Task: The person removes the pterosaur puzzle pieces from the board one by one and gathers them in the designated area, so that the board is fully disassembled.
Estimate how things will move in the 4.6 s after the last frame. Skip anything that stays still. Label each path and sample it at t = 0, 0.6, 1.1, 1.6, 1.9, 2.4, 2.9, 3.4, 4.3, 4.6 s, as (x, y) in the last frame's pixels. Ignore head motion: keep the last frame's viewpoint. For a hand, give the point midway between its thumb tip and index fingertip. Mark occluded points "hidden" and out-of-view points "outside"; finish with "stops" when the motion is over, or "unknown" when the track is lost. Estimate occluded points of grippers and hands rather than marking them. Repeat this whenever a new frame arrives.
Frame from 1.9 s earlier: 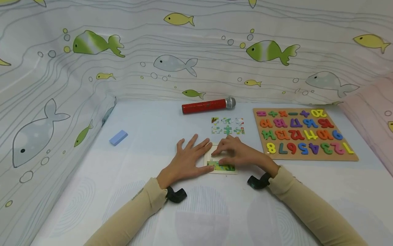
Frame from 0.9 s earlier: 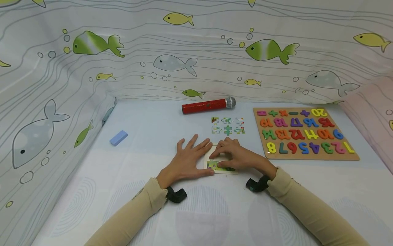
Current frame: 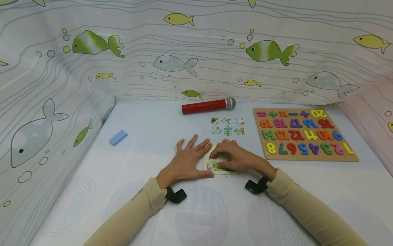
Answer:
green corner puzzle piece with dark patch: (211, 165) (210, 164) (210, 164) (211, 160) (214, 152) (221, 143) (220, 142) (217, 142) stops
right hand: (210, 164) (207, 166) (206, 165) (208, 160) (211, 152) (219, 143) (216, 142) stops

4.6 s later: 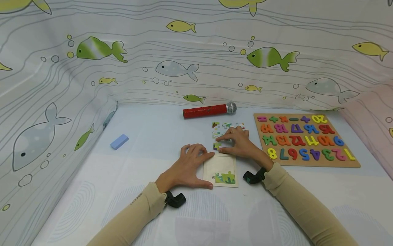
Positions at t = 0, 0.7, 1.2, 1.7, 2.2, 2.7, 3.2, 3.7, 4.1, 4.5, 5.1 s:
right hand: (214, 146) (216, 149) (222, 165) (222, 172) (220, 175) (219, 176) (218, 177) (218, 177) (217, 179) (215, 182) (215, 184)

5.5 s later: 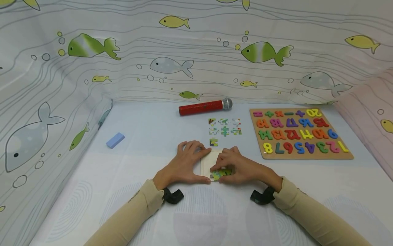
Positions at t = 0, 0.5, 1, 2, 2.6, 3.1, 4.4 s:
green and blue edge puzzle piece: (217, 175) (221, 167) (224, 159) (226, 143) stops
right hand: (211, 178) (214, 170) (218, 161) (221, 145) (220, 145) (220, 145) (221, 163)

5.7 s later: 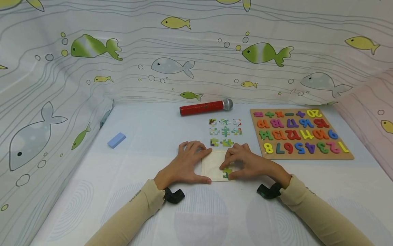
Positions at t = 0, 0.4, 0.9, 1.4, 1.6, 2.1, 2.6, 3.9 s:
green leafy corner puzzle piece: (227, 174) (227, 174) (227, 173) (226, 171) (226, 172) (226, 171) (227, 166) (239, 143)
right hand: (221, 176) (221, 176) (221, 176) (220, 177) (220, 177) (219, 176) (222, 169) (234, 145)

